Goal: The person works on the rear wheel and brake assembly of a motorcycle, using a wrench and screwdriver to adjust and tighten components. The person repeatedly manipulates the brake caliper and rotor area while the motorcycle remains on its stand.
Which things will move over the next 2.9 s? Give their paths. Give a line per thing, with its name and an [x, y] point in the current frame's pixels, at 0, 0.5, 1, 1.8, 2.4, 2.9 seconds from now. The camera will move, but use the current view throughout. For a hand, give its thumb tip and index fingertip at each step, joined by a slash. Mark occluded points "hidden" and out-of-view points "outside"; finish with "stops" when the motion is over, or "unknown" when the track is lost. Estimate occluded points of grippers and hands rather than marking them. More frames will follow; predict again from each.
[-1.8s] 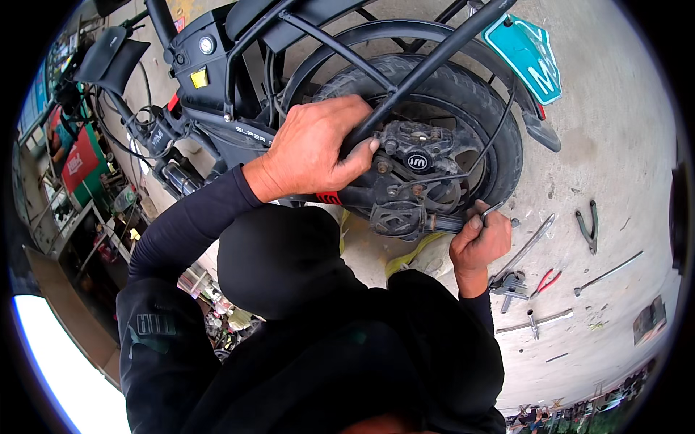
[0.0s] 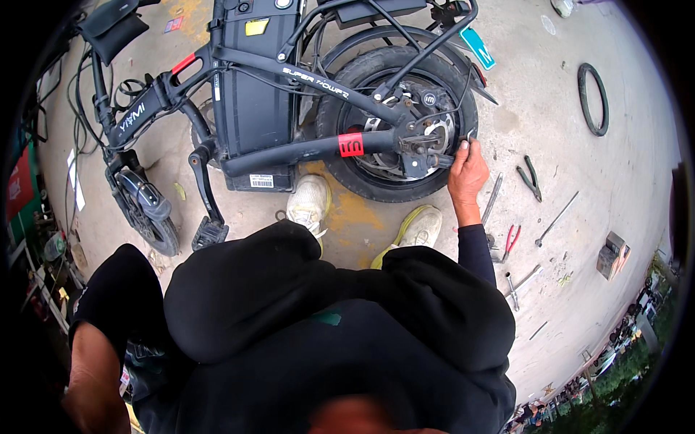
L-shaped metal hex key: [470, 136] [472, 139] [491, 146] [451, 100] [475, 137] [463, 165]
right hand: [463, 144]/[465, 139] [464, 144]/[468, 140] [489, 146]/[489, 142] [460, 96]/[452, 101] [466, 137]/[469, 136] [455, 171]/[462, 163]

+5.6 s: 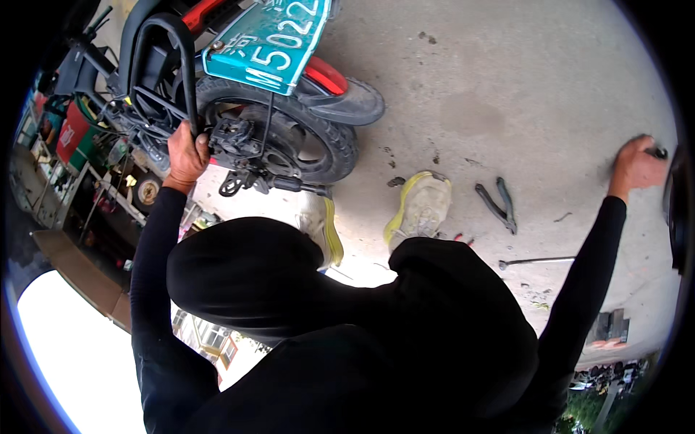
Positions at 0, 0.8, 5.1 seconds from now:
left hand: [203, 131]/[200, 119] [222, 105]/[217, 96] [204, 117]/[206, 122]

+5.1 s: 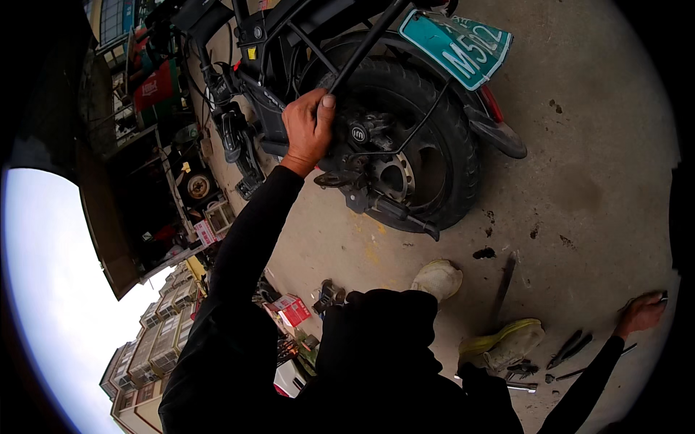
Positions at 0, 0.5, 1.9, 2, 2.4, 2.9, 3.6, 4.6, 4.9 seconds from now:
L-shaped metal hex key: hidden [596, 291] [418, 127] [417, 127] [420, 127] [439, 121] [441, 118] [450, 115] [449, 119]
left hand: [330, 97]/[321, 110] [358, 86]/[348, 75] [385, 135]/[357, 81] [383, 136]/[358, 81] [387, 130]/[364, 84] [395, 130]/[375, 89] [394, 127]/[373, 85] [386, 123]/[367, 85] [384, 123]/[367, 86]

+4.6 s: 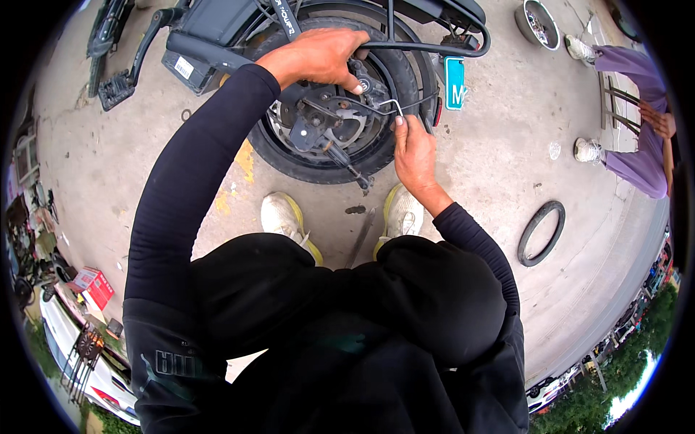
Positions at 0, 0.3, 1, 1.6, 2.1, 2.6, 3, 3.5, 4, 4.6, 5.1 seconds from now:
L-shaped metal hex key: [396, 106] [397, 109] [446, 130] [438, 115] [380, 58] [373, 54] [370, 53] [363, 52] [362, 51] [368, 53] [368, 53]
left hand: [355, 87]/[355, 51] [355, 86]/[354, 52] [244, 125]/[234, 108] [299, 190]/[296, 192] [296, 78]/[304, 60] [362, 43]/[367, 36] [369, 38]/[367, 39] [356, 39]/[362, 37] [356, 35]/[358, 37] [354, 42]/[363, 41] [359, 39]/[361, 38]
right hand: [397, 116]/[399, 126] [397, 117]/[398, 129] [435, 143]/[427, 152] [432, 127]/[421, 125] [378, 53]/[371, 64] [370, 49]/[371, 62] [372, 55]/[369, 70] [368, 54]/[368, 59] [368, 55]/[375, 58] [369, 59]/[371, 66] [369, 54]/[373, 72]

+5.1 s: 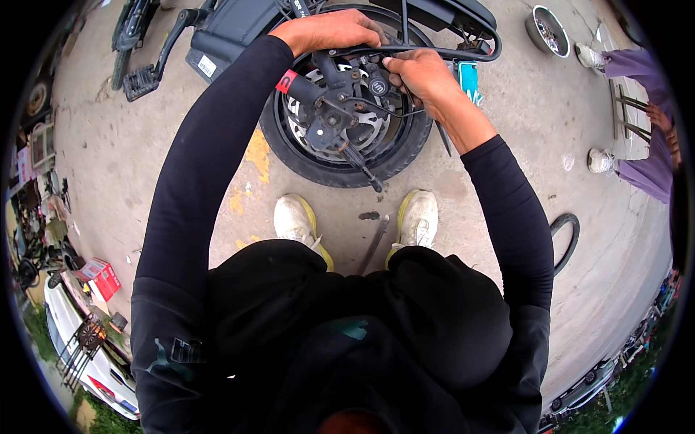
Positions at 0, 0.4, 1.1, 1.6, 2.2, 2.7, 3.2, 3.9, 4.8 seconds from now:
L-shaped metal hex key: [384, 59] [394, 73] [396, 69] [393, 66] [400, 69] [397, 65] [423, 75] [430, 102] [408, 85]
left hand: [376, 45]/[379, 46] [375, 60]/[374, 49] [371, 53]/[375, 51] [387, 45]/[378, 47] [396, 47]/[386, 50] [392, 46]/[380, 52] [376, 61]/[364, 54] [365, 58]/[357, 48] [355, 61]/[359, 47]
right hand: [385, 60]/[389, 78] [381, 60]/[389, 76] [393, 67]/[391, 77] [390, 71]/[392, 76] [404, 85]/[413, 89] [393, 71]/[399, 79] [415, 84]/[416, 96] [416, 111]/[414, 106] [386, 95]/[404, 109]

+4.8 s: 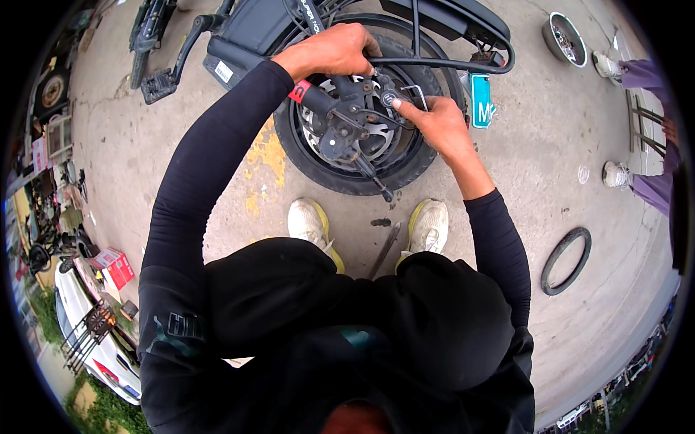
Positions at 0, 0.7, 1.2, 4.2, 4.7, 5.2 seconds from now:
L-shaped metal hex key: [419, 94] [455, 150] [448, 173] hidden hidden hidden
left hand: [366, 70]/[371, 55] [377, 70]/[371, 62] [365, 73]/[366, 59] [372, 112]/[363, 39] [365, 110]/[344, 27] [362, 110]/[348, 29]
right hand: [397, 105]/[415, 118] [449, 159]/[445, 152] [446, 181]/[444, 185] unknown

